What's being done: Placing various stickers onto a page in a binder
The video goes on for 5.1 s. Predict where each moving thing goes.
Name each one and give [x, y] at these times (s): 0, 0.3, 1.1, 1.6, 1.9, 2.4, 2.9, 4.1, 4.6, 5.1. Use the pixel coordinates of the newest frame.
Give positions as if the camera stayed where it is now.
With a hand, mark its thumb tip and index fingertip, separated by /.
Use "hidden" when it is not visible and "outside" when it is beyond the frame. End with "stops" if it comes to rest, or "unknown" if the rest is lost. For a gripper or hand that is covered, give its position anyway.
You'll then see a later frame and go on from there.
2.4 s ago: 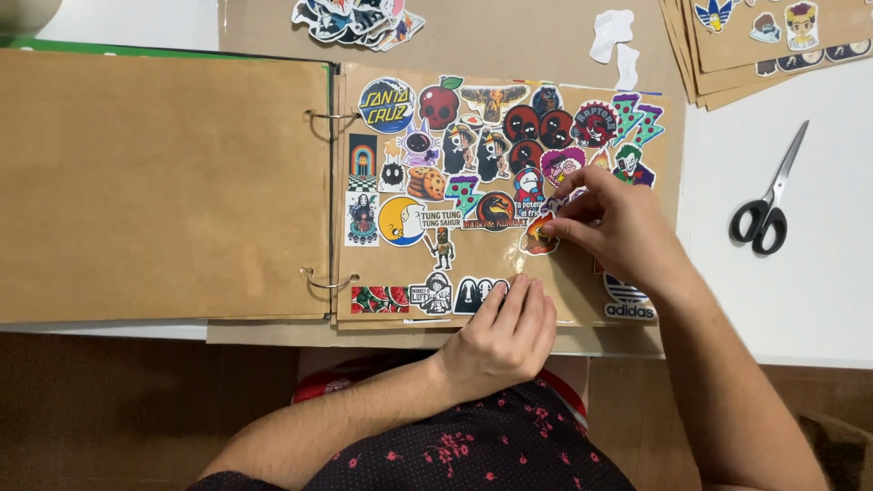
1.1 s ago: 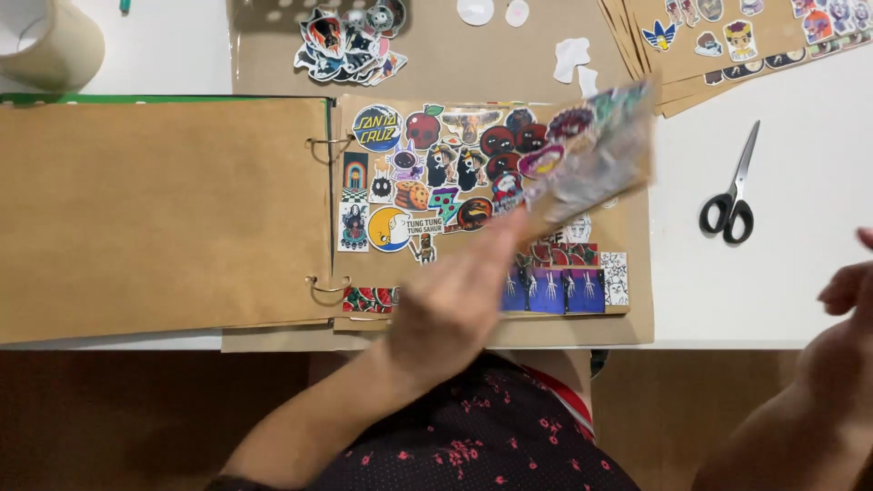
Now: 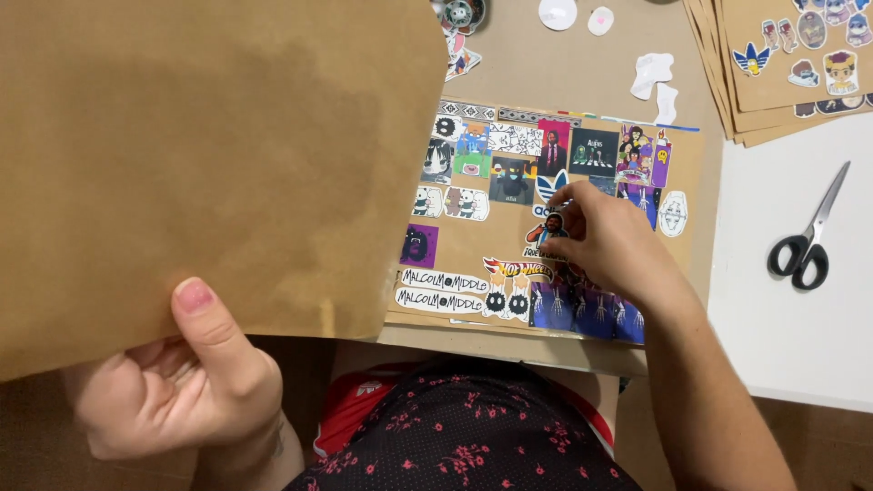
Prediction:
brown binder page with stickers: [218, 177] [210, 177] [241, 170] [251, 166] [251, 162] [588, 204] [555, 214] stops
purple square sticker: [420, 245] [420, 245] [415, 244] [417, 246] [414, 249] [447, 262] [484, 277] [522, 266] stops
left hand: [177, 286]/[129, 277] [163, 288]/[112, 283] [122, 307]/[81, 305] [111, 314]/[136, 307] [103, 307]/[147, 315] [659, 336]/[657, 318] [607, 336]/[593, 319] [603, 337]/[606, 316] [608, 339]/[606, 323] [625, 308]/[623, 301]
right hand: [548, 247]/[557, 212] [507, 227]/[509, 196] [413, 257]/[434, 228] [442, 232]/[433, 232] [442, 243]/[431, 241] [713, 253]/[728, 252] [499, 265]/[500, 251] [534, 258]/[535, 235] [538, 266]/[533, 258] [613, 263]/[566, 238]

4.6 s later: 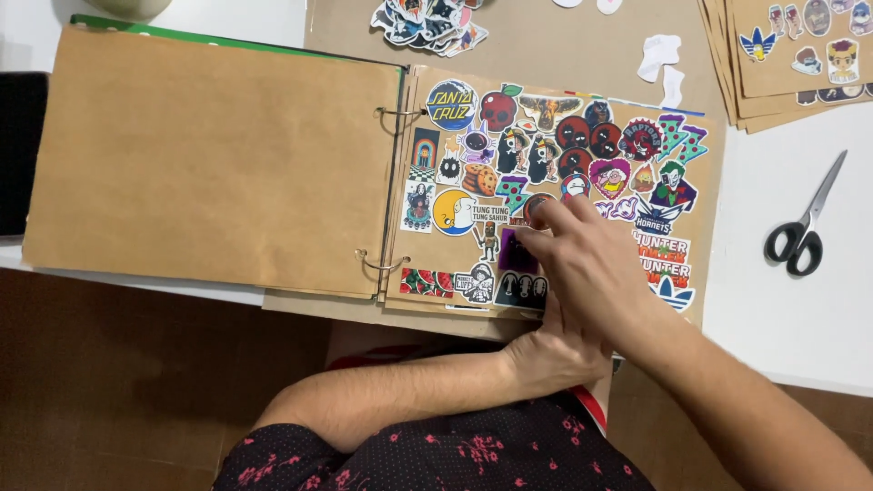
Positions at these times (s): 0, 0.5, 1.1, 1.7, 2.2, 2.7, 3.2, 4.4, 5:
brown binder page with stickers: [552, 198] [556, 203] [301, 105] [290, 102] [288, 112] [585, 187] [558, 203] stops
white oval sticker: [637, 236] [637, 236] [637, 236] [635, 231] [638, 234] [833, 213] [452, 258] [439, 251] [430, 252]
left hand: [605, 327]/[602, 310] [624, 296]/[621, 289] [284, 202]/[276, 270] [297, 219]/[287, 273] [303, 216]/[293, 268] [622, 297]/[631, 269] [594, 330]/[588, 338] [602, 321]/[595, 309] [600, 325]/[600, 323]
right hand: [534, 253]/[530, 245] [613, 250]/[566, 224] [675, 275]/[668, 260] [623, 250]/[654, 236] [650, 225]/[655, 236] [847, 227]/outside [459, 250]/[467, 223] [435, 235]/[428, 245] [427, 250]/[440, 246]

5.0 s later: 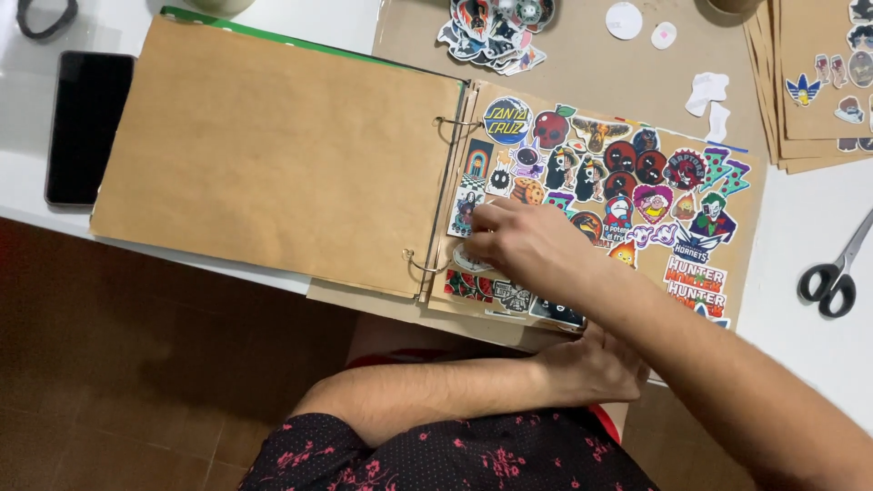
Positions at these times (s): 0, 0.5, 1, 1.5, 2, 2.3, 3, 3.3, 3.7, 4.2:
brown binder page with stickers: [596, 218] [596, 218] [600, 226] [379, 118] [589, 220] [590, 215] [589, 224] stops
white oval sticker: hidden hidden hidden [718, 234] [712, 232] [715, 238] [624, 287] [627, 259] [644, 270] [645, 271]
left hand: [629, 343]/[627, 341] [645, 348]/[644, 329] [674, 325]/[682, 306] [401, 229]/[369, 274] [583, 275]/[577, 274] [594, 274]/[593, 267] [627, 346]/[628, 327] [633, 347]/[637, 326] stops
right hand: [468, 254]/[479, 252] [532, 256]/[516, 258] unknown

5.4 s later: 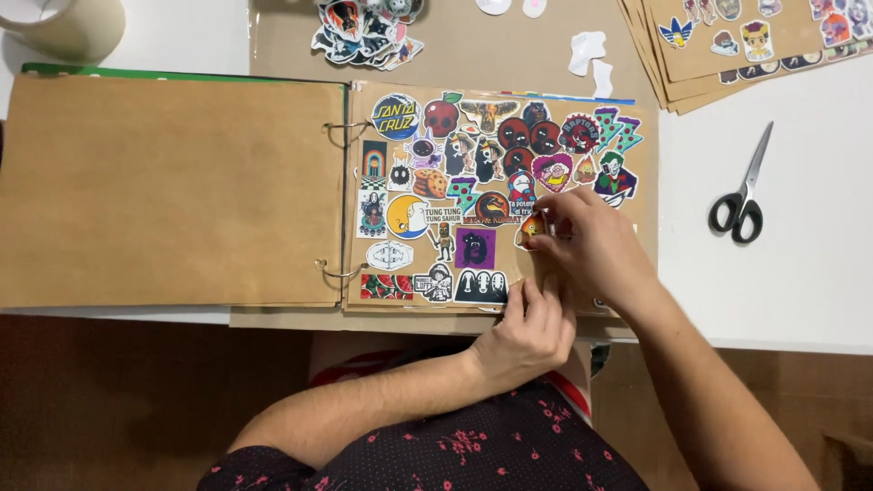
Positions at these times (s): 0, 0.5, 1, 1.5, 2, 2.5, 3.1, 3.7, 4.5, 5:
brown binder page with stickers: [501, 199] [501, 199] [501, 199] [501, 199] [501, 199] [506, 203] [181, 127] [122, 162] [148, 152] [167, 131]
orange flame sticker: [532, 230] [528, 237] [512, 242] [510, 242] [512, 238] stops
left hand: [563, 315]/[559, 302] [558, 316]/[564, 298] [554, 318]/[563, 295] [554, 320]/[564, 296] [558, 319]/[556, 312] [587, 287]/[601, 256] [162, 241]/[173, 318] [3, 298]/[24, 317] outside/[5, 314] [19, 337]/outside
right hand: [536, 240]/[539, 208] [538, 241]/[540, 234] [515, 246]/[514, 214] [513, 248]/[519, 205] [517, 271]/[517, 265] outside [639, 268]/[634, 261] [550, 192]/[553, 170] [551, 355]/[543, 352] unknown

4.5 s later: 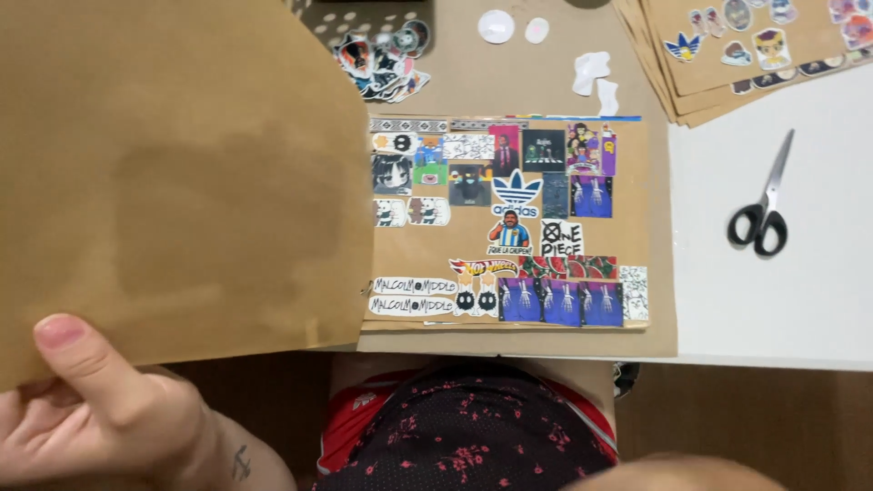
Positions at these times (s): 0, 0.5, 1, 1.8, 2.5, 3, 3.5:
brown binder page with stickers: [184, 184] [199, 165] [184, 175] [245, 184] [228, 157] [216, 149] [505, 217]
black soot sprite sticker: [465, 297] [465, 297] [465, 297] [468, 300] [464, 305] [469, 315] [844, 299]
left hand: [52, 317]/[62, 317] [68, 334]/[41, 325] [74, 330]/[41, 309] [100, 316]/[159, 334] [110, 309]/[127, 321] [129, 296]/[171, 363] [578, 311]/[577, 296]

